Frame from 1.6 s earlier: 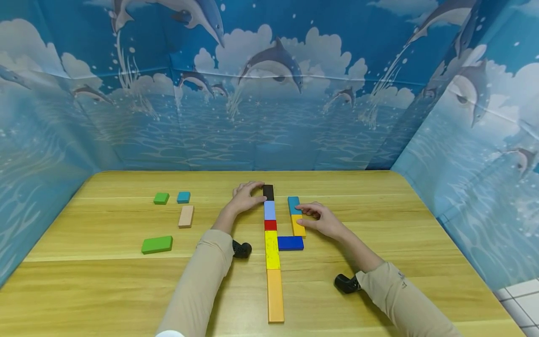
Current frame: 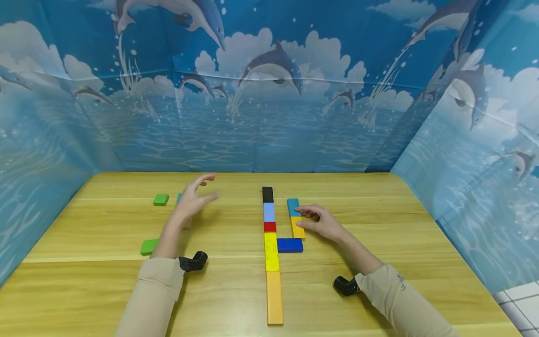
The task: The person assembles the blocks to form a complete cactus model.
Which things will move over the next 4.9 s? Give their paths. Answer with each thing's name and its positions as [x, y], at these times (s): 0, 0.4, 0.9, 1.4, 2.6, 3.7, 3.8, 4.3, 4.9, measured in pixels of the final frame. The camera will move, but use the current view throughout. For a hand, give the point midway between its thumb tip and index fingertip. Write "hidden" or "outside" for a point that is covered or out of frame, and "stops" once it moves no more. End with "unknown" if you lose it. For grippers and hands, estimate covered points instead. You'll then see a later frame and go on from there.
small green square block: [161, 199] [161, 199] [161, 199] [161, 199] [161, 200] [186, 181] [193, 181] [221, 181] [239, 184]
left hand: [225, 184] [194, 189] [168, 198] [167, 198] [167, 199] [193, 181] [200, 180] [228, 181] [245, 183]

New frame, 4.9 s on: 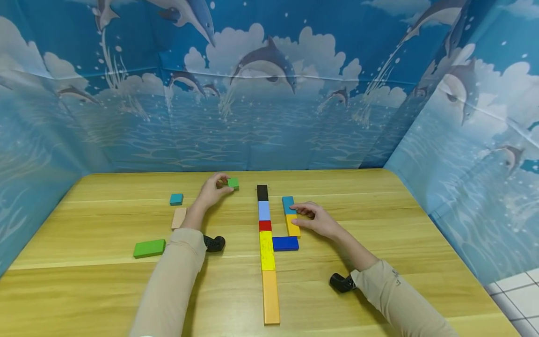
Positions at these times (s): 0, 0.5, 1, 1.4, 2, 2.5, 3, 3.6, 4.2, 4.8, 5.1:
small green square block: [233, 183] [242, 182] [245, 181] [249, 181] [251, 181] [253, 180] [260, 180] stops
left hand: [240, 182] [249, 181] [252, 180] [255, 180] [258, 180] [260, 182] [268, 182] [270, 184] [269, 183] [262, 179] [255, 185]

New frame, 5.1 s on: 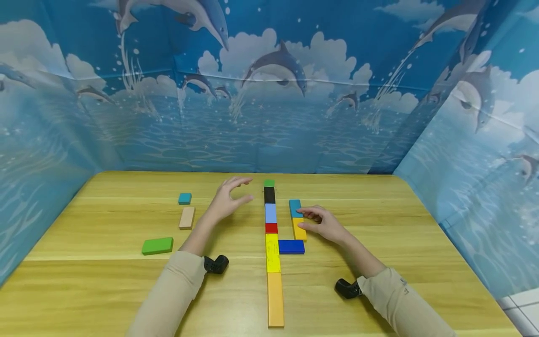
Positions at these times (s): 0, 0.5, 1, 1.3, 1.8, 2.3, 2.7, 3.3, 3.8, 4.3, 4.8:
long green rectangular block: [157, 246] [157, 246] [157, 246] [157, 246] [157, 246] [158, 245] [182, 228] [233, 219] [249, 221] [253, 222] [254, 223]
left hand: [262, 187] [236, 205] [197, 227] [178, 237] [166, 244] [166, 244] [188, 229] [239, 220] [255, 222] [260, 223] [260, 224]

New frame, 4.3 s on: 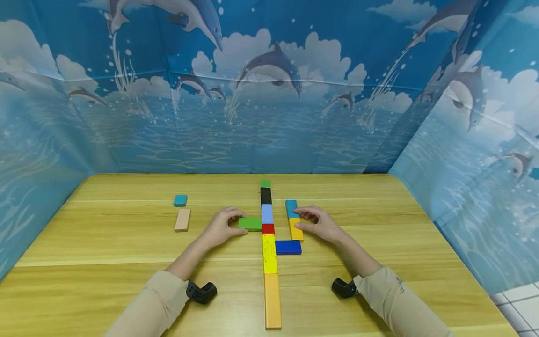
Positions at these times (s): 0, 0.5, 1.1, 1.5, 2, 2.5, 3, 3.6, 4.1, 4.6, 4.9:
natural wood rectangular block: [183, 220] [183, 220] [183, 220] [183, 220] [183, 220] [183, 220] [190, 214] [225, 205] [237, 207] stops
left hand: [256, 225] [256, 225] [250, 218] [210, 212] [190, 219] [189, 220] [197, 213] [232, 206] [244, 206] stops

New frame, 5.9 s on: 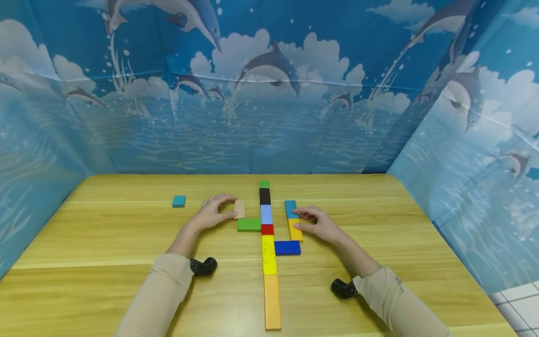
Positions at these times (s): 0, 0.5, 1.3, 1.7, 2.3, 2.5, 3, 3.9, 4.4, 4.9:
small teal square block: [179, 201] [179, 201] [179, 201] [179, 201] [184, 198] [196, 193] [226, 191] [237, 193] [241, 194] hidden
left hand: [245, 205] [241, 200] [184, 199] [185, 201] [192, 197] [203, 193] [233, 189] [242, 190] [246, 191] unknown

